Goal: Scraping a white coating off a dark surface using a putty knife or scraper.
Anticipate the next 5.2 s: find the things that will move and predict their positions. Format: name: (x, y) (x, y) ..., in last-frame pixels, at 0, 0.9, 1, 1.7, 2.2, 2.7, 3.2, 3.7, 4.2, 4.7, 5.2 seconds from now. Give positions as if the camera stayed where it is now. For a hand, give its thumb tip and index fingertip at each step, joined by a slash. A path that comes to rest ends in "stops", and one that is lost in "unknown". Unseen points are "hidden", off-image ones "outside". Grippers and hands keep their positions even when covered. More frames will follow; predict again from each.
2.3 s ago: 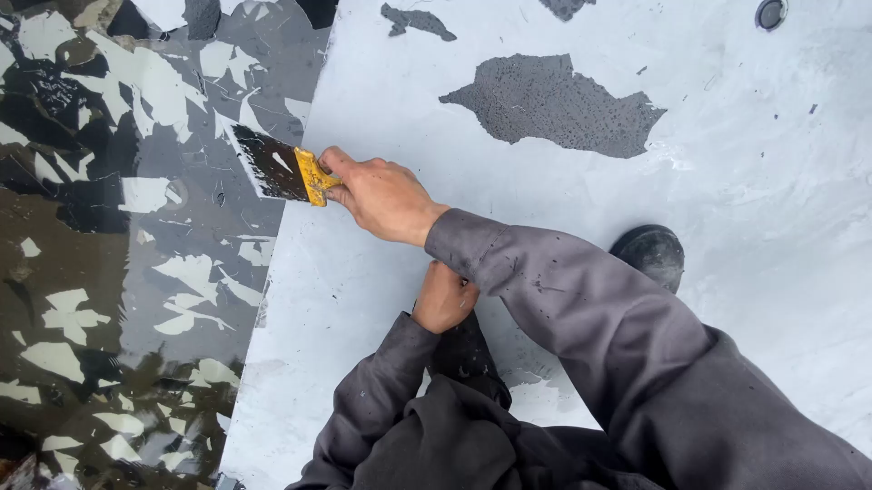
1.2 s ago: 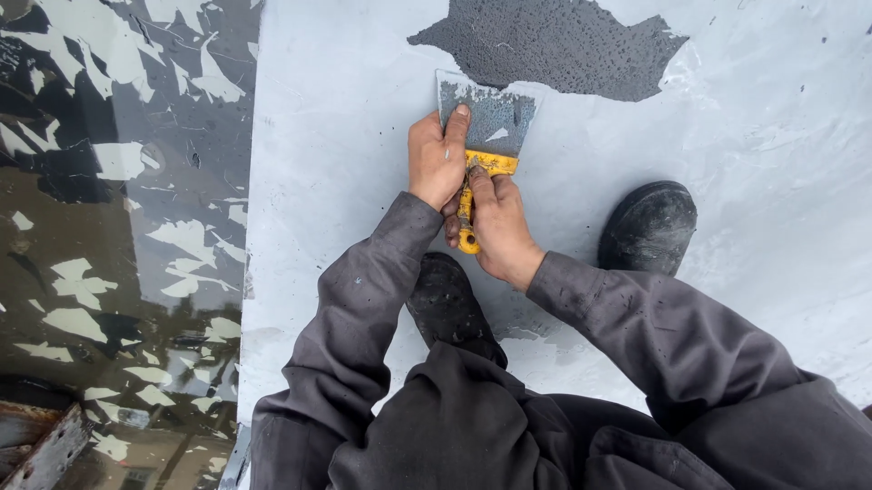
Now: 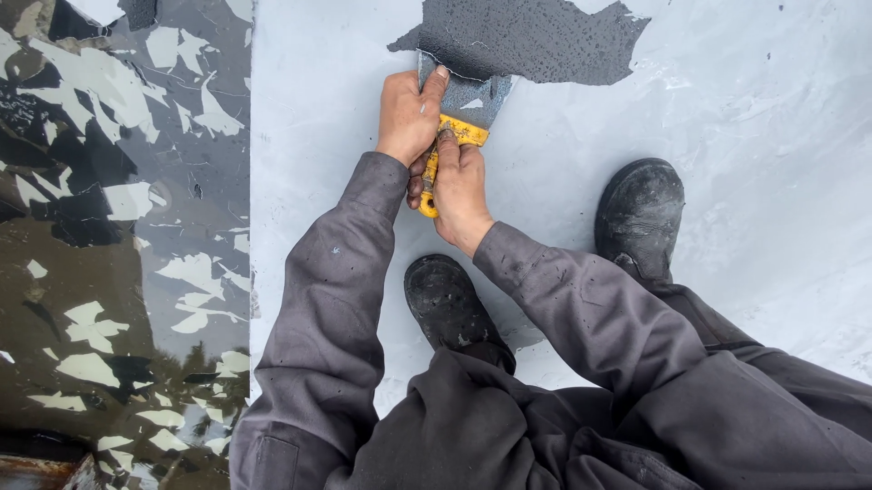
putty knife with yellow handle: (459, 125) (427, 134) (427, 140) (342, 106) (526, 161) (374, 88) outside (599, 75) (549, 166) (536, 37) (538, 160)
left hand: (443, 67)/(432, 104) (384, 138)/(407, 130) (398, 134)/(413, 133) (302, 106)/(339, 94) (521, 161)/(530, 159) (373, 75)/(369, 59) outside (574, 72)/(584, 86) (538, 149)/(530, 161) (517, 27)/(517, 66) (531, 130)/(539, 139)
right hand: (444, 131)/(425, 155) (438, 168)/(432, 171) (444, 159)/(438, 167) (369, 131)/(371, 135) (531, 199)/(523, 203) (510, 220)/(503, 220) (528, 160)/(517, 161) (589, 145)/(574, 140) (557, 190)/(547, 208) (550, 58)/(540, 89) (555, 162)/(548, 168)

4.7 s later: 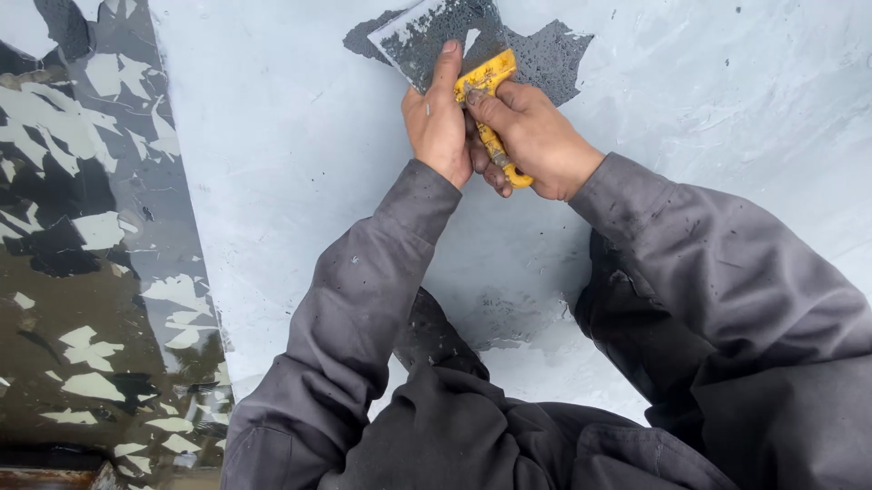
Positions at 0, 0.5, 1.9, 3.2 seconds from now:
putty knife with yellow handle: (465, 72) (484, 191) (474, 169) (514, 190)
left hand: (444, 61)/(453, 97) (474, 163)/(486, 168) (465, 128)/(471, 140) (508, 170)/(515, 168)
right hand: (478, 99)/(472, 129) (500, 194)/(498, 197) (486, 163)/(483, 162) (535, 183)/(526, 181)

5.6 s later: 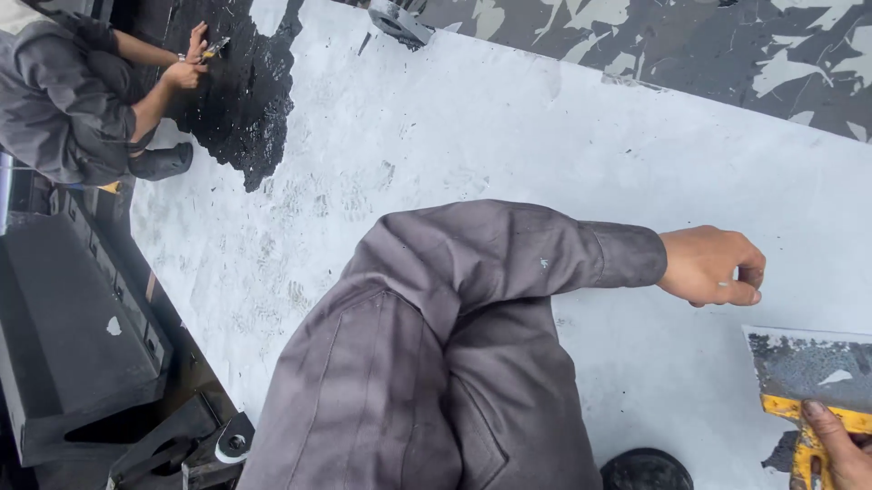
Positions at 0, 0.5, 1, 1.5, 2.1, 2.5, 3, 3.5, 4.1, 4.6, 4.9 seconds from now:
putty knife with yellow handle: (815, 399) outside outside outside (760, 480) outside outside outside outside (744, 473) (763, 470)
left hand: (756, 300)/(746, 292) outside/(730, 485) outside (747, 474)/(748, 489) (776, 447)/(769, 462) (781, 488)/outside (775, 481)/(767, 489) (767, 472)/(759, 475) (749, 465)/(750, 469) (767, 453)/(767, 460) (779, 445)/(778, 447)
right hand: (799, 417)/(816, 423) outside outside outside (772, 478)/(778, 474) outside outside outside outside (764, 480)/(763, 470) (784, 474)/(785, 466)

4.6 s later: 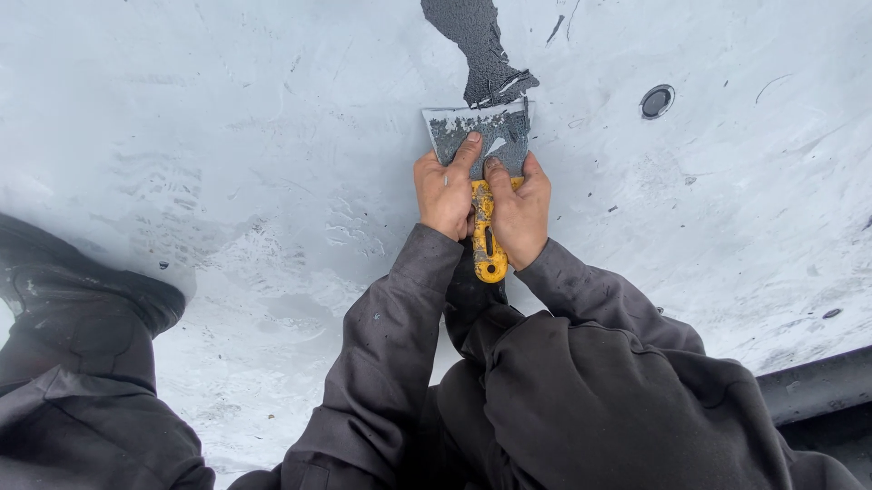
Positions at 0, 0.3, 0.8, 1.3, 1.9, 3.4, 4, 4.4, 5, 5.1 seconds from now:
putty knife with yellow handle: (482, 173) (488, 153) (495, 187) (480, 36) (531, 173) (541, 151) (475, 135) (477, 133) (457, 156) (467, 150)
left hand: (476, 139)/(485, 139) (474, 122)/(479, 120) (477, 150)/(482, 157) (445, 6)/(458, 36) (504, 150)/(517, 159) (506, 136)/(540, 131) (453, 98)/(460, 112) (450, 94)/(464, 118) (426, 113)/(443, 115) (439, 117)/(454, 119)
right hand: (493, 164)/(490, 152) (498, 141)/(496, 129) (498, 179)/(497, 171) (489, 17)/(483, 23) (539, 161)/(541, 160) (542, 137)/(538, 129) (484, 119)/(483, 110) (487, 113)/(486, 103) (465, 135)/(463, 123) (475, 143)/(473, 135)

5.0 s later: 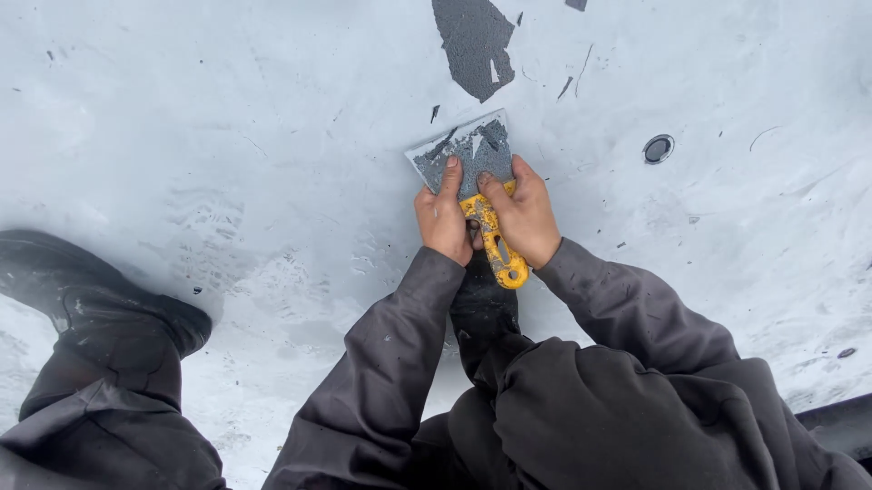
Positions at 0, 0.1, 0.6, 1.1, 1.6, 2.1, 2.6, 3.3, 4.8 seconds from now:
putty knife with yellow handle: (477, 188) (486, 183) (475, 154) (490, 142) (441, 46) (471, 161) outside (484, 120) (462, 111)
left hand: (450, 150)/(465, 152) (462, 153)/(474, 156) (456, 111)/(466, 113) (463, 110)/(470, 117) (402, 7)/(414, 33) (450, 116)/(463, 124) outside (459, 83)/(466, 98) (437, 85)/(444, 77)
right hand: (485, 170)/(483, 159) (494, 177)/(492, 170) (484, 138)/(482, 134) (495, 129)/(490, 124) (451, 27)/(446, 25) (479, 145)/(480, 144) outside (491, 109)/(486, 110) (473, 88)/(470, 84)

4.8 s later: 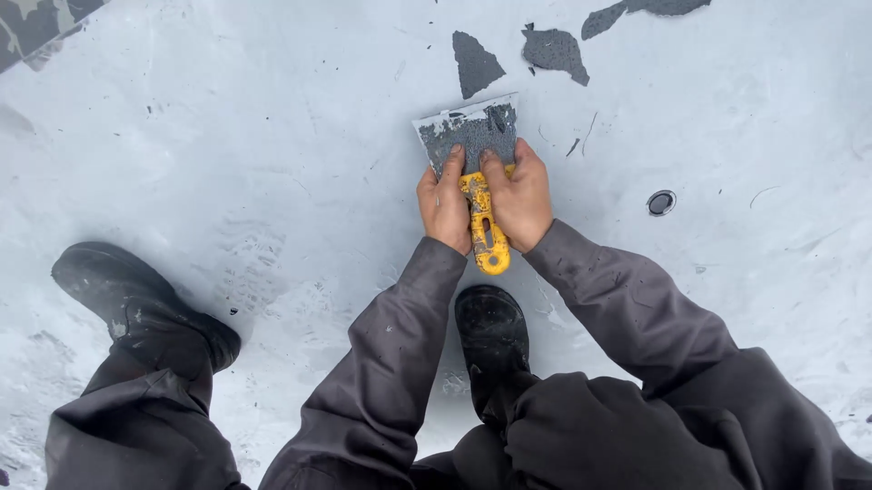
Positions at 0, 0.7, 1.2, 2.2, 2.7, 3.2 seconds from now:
putty knife with yellow handle: (476, 167) (469, 85) (469, 191) (632, 155) (721, 134) outside
left hand: (455, 145)/(462, 139) (451, 56)/(457, 70) (443, 167)/(459, 172) (493, 267)/(500, 275) (453, 252)/(454, 267) (127, 298)/(148, 283)
right hand: (485, 150)/(483, 146) (480, 70)/(474, 75) (478, 182)/(474, 174) (536, 39)/(530, 49) (761, 159)/(745, 164) outside

